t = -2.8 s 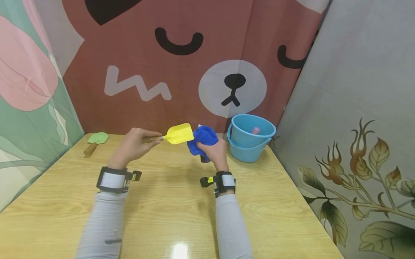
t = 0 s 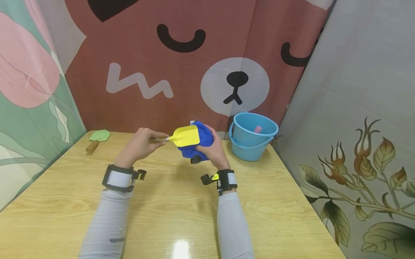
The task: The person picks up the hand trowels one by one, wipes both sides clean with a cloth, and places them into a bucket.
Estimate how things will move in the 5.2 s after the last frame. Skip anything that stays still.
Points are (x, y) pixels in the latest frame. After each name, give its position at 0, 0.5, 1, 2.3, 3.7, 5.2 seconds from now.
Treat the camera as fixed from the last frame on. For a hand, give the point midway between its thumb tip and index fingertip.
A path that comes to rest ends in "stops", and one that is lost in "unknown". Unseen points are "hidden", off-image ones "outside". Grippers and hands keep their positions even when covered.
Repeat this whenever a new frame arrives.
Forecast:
yellow trowel with wooden handle: (176, 138) (172, 143) (173, 138) (181, 139) (168, 140) (178, 137)
blue cloth: (200, 143) (204, 139) (203, 139) (188, 152) (199, 142) (191, 150)
left hand: (169, 142) (163, 145) (165, 141) (174, 142) (159, 143) (171, 140)

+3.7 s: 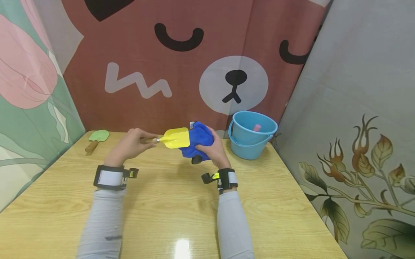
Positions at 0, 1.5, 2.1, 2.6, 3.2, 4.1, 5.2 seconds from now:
yellow trowel with wooden handle: (167, 140) (177, 136) (184, 139) (182, 141) (176, 141) (168, 140) (158, 133)
blue cloth: (198, 141) (190, 149) (186, 153) (186, 154) (189, 152) (195, 144) (196, 144)
left hand: (159, 142) (170, 140) (177, 142) (176, 143) (171, 143) (163, 142) (152, 136)
right hand: (201, 135) (196, 138) (192, 144) (192, 144) (195, 140) (199, 139) (201, 138)

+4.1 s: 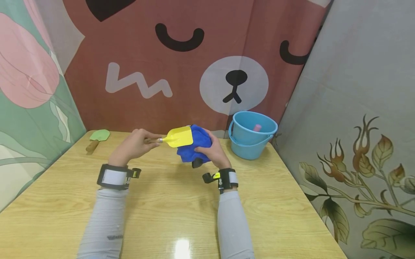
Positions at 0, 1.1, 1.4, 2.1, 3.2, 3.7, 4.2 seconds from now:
yellow trowel with wooden handle: (169, 140) (159, 132) (163, 129) (180, 135) (182, 140) (178, 140) (175, 139)
left hand: (163, 142) (152, 136) (157, 133) (173, 138) (176, 143) (172, 143) (168, 142)

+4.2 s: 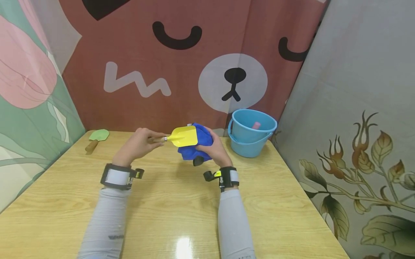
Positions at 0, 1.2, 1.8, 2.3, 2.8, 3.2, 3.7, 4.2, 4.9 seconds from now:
yellow trowel with wooden handle: (173, 138) (163, 136) (158, 133) (168, 132) (176, 134) (181, 138) (181, 141) (180, 143) (173, 142)
blue cloth: (198, 145) (196, 143) (195, 142) (193, 145) (191, 148) (187, 152) (187, 155) (189, 155) (193, 152)
left hand: (167, 142) (156, 140) (152, 136) (161, 136) (170, 138) (175, 141) (175, 145) (172, 147) (165, 146)
right hand: (200, 136) (200, 136) (200, 137) (199, 137) (197, 138) (193, 143) (192, 145) (192, 145) (195, 142)

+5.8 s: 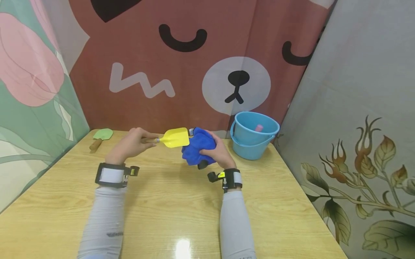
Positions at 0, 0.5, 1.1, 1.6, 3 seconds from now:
yellow trowel with wooden handle: (166, 140) (168, 136) (183, 139) (188, 144) (170, 140)
blue cloth: (198, 147) (196, 148) (191, 152) (189, 155) (200, 148)
left hand: (159, 142) (162, 139) (177, 142) (183, 146) (165, 143)
right hand: (203, 140) (200, 141) (195, 145) (195, 145) (205, 141)

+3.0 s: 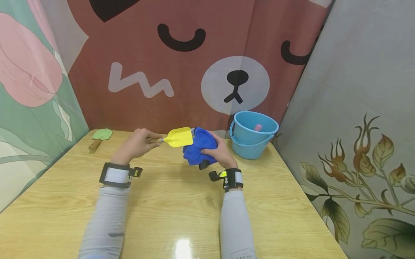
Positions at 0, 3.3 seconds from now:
yellow trowel with wooden handle: (169, 140) (241, 119)
left hand: (164, 142) (245, 113)

